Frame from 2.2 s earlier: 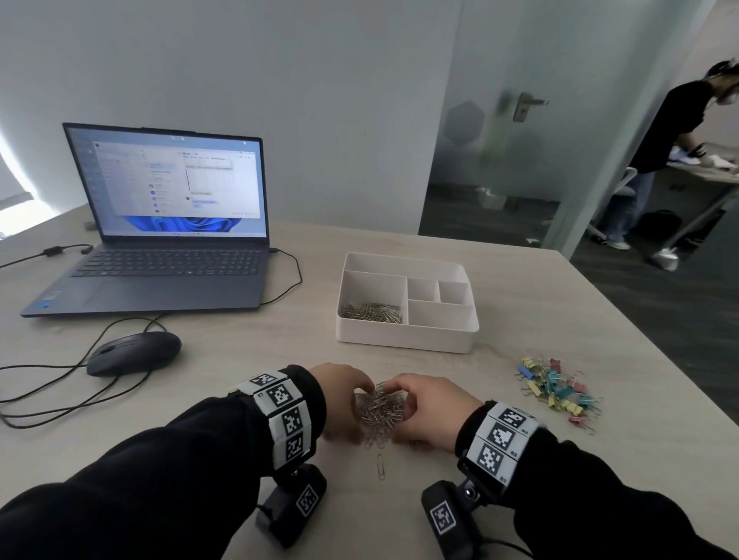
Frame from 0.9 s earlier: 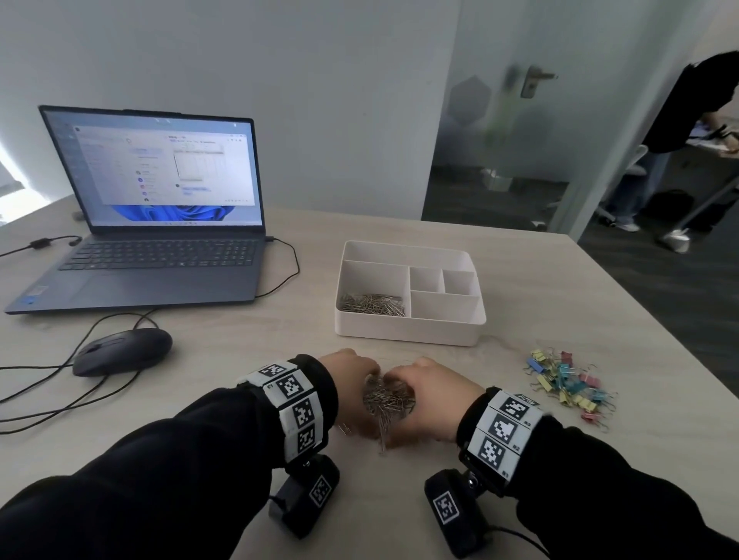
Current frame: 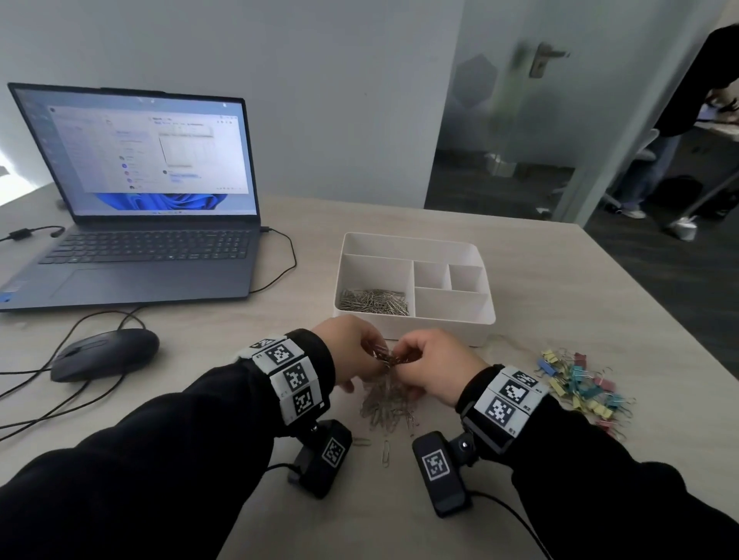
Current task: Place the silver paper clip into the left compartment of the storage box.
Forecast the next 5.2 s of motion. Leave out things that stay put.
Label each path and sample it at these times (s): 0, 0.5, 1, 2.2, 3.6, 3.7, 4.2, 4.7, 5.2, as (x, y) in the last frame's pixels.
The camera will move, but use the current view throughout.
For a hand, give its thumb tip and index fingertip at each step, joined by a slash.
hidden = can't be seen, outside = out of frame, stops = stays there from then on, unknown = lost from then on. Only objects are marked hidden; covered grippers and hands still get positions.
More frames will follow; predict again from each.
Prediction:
bunch of silver paper clips: (385, 357) (381, 281) (382, 302) hidden hidden hidden hidden hidden hidden
bunch of silver paper clips: (386, 404) (386, 404) (386, 404) (386, 404) (396, 389) (396, 386) (396, 380) (391, 331) (381, 286)
left hand: (381, 368)/(386, 363) (391, 287)/(386, 285) (369, 293)/(371, 288) (375, 395)/(365, 385) (391, 407)/(391, 379) (390, 402)/(393, 382) (389, 389)/(389, 382) (387, 335)/(388, 330) (383, 284)/(380, 278)
right hand: (397, 377)/(390, 370) (388, 298)/(387, 293) (393, 299)/(392, 293) (420, 430)/(429, 426) (393, 399)/(397, 385) (397, 397)/(398, 385) (400, 392)/(396, 385) (391, 344)/(395, 338) (383, 295)/(383, 289)

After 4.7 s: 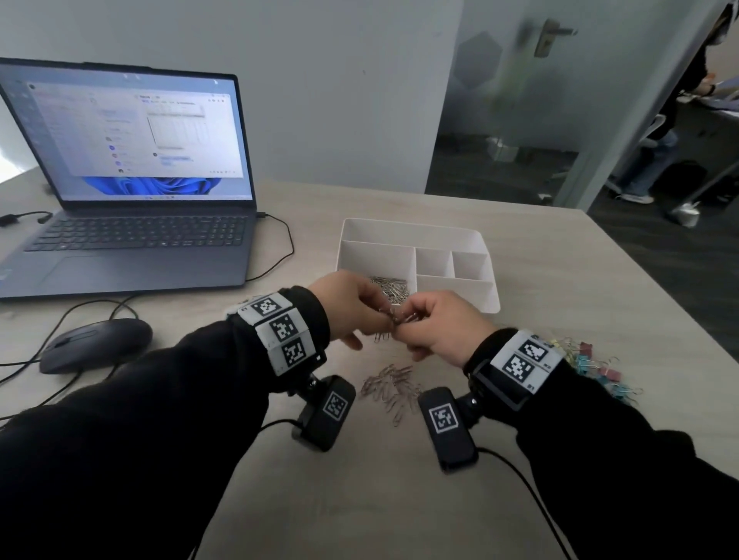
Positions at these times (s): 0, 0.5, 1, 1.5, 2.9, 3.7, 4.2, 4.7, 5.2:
bunch of silver paper clips: (393, 321) (382, 275) (381, 292) hidden hidden hidden hidden hidden hidden
bunch of silver paper clips: (391, 389) (391, 389) (391, 389) (391, 389) (404, 378) (396, 376) (384, 281) (383, 292) hidden
left hand: (389, 325)/(389, 320) (384, 272)/(381, 265) (368, 278)/(366, 280) (362, 375)/(370, 354) (397, 391)/(396, 383) (387, 371)/(395, 368) (380, 270)/(380, 265) (372, 281)/(377, 281) (375, 409)/(375, 375)
right hand: (392, 334)/(396, 328) (384, 284)/(384, 278) (396, 287)/(393, 287) (409, 370)/(402, 350) (400, 392)/(399, 382) (406, 379)/(407, 378) (390, 285)/(393, 286) (392, 284)/(387, 285) (425, 387)/(411, 364)

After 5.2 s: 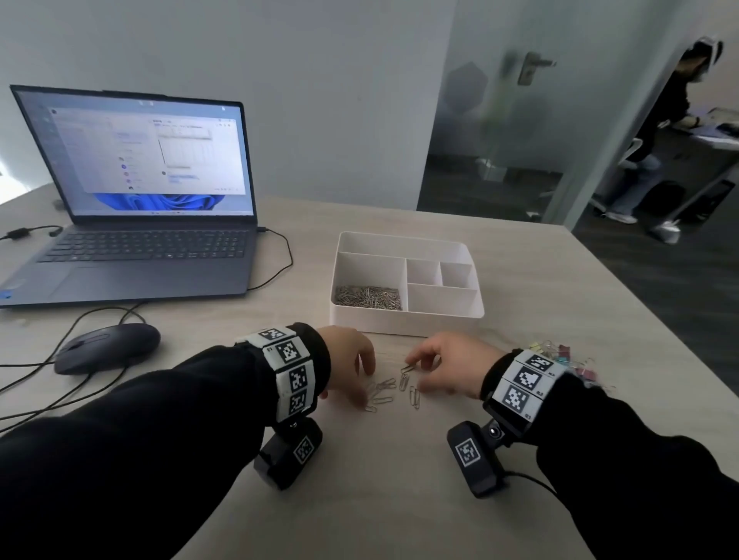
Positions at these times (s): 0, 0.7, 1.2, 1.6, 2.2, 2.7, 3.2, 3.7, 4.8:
small bunch of silver paper clips: (387, 390) (400, 386) (398, 383) (395, 376) (380, 287) hidden hidden hidden hidden
silver paper clip: hidden hidden hidden hidden (375, 393) (375, 393) (380, 397) (381, 401) (375, 294)
left hand: (369, 406)/(369, 375) (395, 398)/(396, 375) (387, 382)/(391, 379) (381, 376)/(385, 375) (372, 275)/(375, 274) (378, 333)/(376, 333) (376, 393)/(372, 386) (383, 394)/(371, 389) (375, 291)/(375, 291)
right hand: (416, 386)/(403, 366) (411, 402)/(397, 377) (405, 381)/(398, 380) (415, 383)/(407, 383) (386, 286)/(387, 293) (414, 369)/(415, 362) (416, 399)/(416, 385) (407, 397)/(409, 395) (414, 386)/(420, 379)

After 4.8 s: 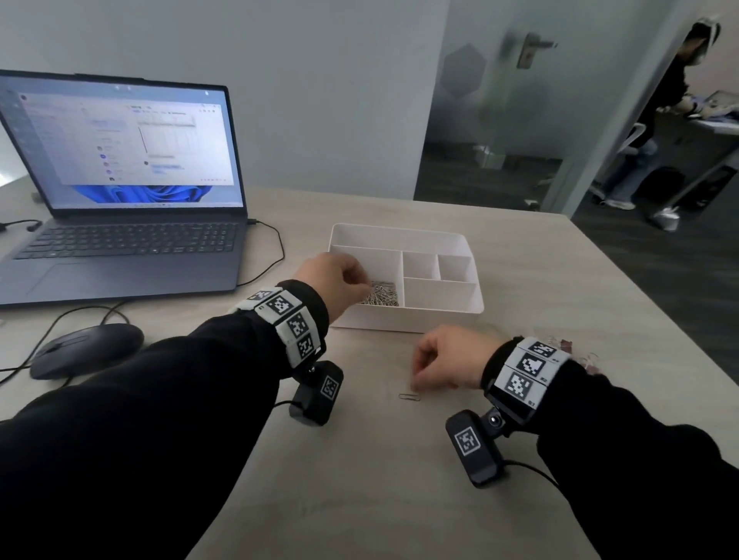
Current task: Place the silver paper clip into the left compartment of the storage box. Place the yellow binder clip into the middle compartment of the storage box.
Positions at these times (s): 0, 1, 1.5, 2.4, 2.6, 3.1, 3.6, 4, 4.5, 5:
few silver paper clips: (410, 395) (400, 283) hidden hidden hidden hidden hidden hidden hidden hidden
left hand: (369, 287)/(369, 287) (359, 300)/(368, 301) (465, 345)/(474, 346) (554, 373)/(555, 372) (550, 379)/(550, 385) (545, 376)/(577, 369) (524, 352)/(547, 348) (538, 360)/(554, 349) (541, 351)/(560, 331) (569, 357)/(575, 360)
right hand: (411, 385)/(417, 378) (402, 279)/(401, 283) (557, 350)/(552, 351) (592, 396)/(588, 384) (591, 390)/(585, 397) (606, 382)/(588, 377) (600, 386)/(574, 366) (596, 387)/(575, 371) (592, 382)/(563, 364) (593, 385)/(559, 380)

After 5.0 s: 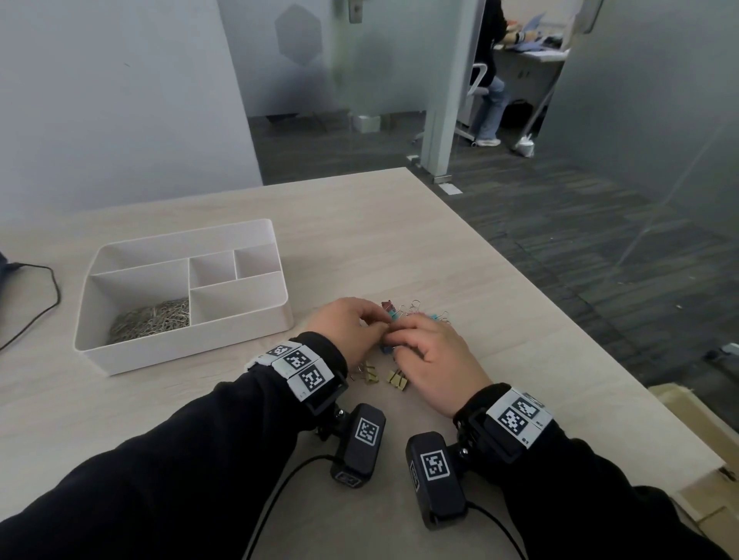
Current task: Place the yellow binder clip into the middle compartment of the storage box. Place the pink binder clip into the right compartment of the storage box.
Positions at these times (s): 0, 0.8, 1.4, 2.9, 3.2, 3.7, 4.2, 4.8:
yellow binder clips: (386, 375) (380, 366) (378, 368) (373, 385) (337, 385) (237, 297) (241, 301) hidden
left hand: (385, 321)/(393, 321) (363, 333)/(369, 333) (368, 338)/(368, 331) (378, 385)/(380, 367) (341, 385)/(347, 369) (242, 295)/(243, 283) (251, 298)/(245, 290) (334, 310)/(341, 307)
right hand: (399, 347)/(377, 348) (396, 353)/(373, 341) (427, 334)/(406, 333) (387, 367)/(376, 370) (357, 372)/(340, 372) (283, 283)/(270, 277) (263, 285)/(255, 286) (431, 305)/(424, 303)

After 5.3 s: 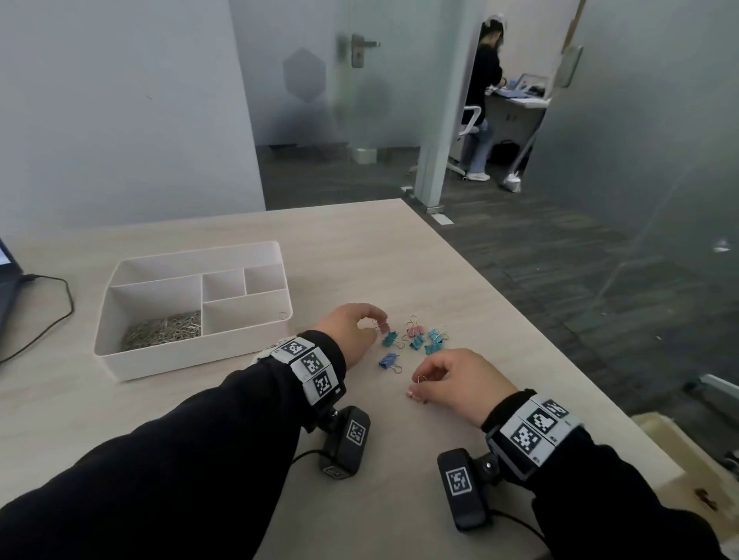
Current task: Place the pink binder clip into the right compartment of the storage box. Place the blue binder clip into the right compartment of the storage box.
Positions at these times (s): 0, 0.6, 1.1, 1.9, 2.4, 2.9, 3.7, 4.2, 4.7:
pink binder clips: (412, 390) (415, 323) (401, 323) (207, 277) hidden hidden hidden hidden hidden
blue binder clips: (411, 346) (411, 346) (411, 346) (411, 346) (411, 346) (411, 346) (405, 341) (326, 356) (225, 337)
left hand: (370, 328)/(387, 314) (369, 326)/(376, 326) (359, 331)/(360, 326) (222, 274)/(213, 274) (213, 278)/(221, 275) (356, 345)/(356, 327) (392, 352)/(394, 342) (333, 362)/(335, 353) (256, 337)/(260, 329)
right hand: (407, 390)/(411, 381) (419, 304)/(407, 305) (406, 322)/(407, 322) (228, 274)/(230, 276) (243, 277)/(236, 279) (446, 311)/(438, 307) (402, 355)/(397, 344) (340, 365)/(338, 356) (279, 334)/(278, 329)

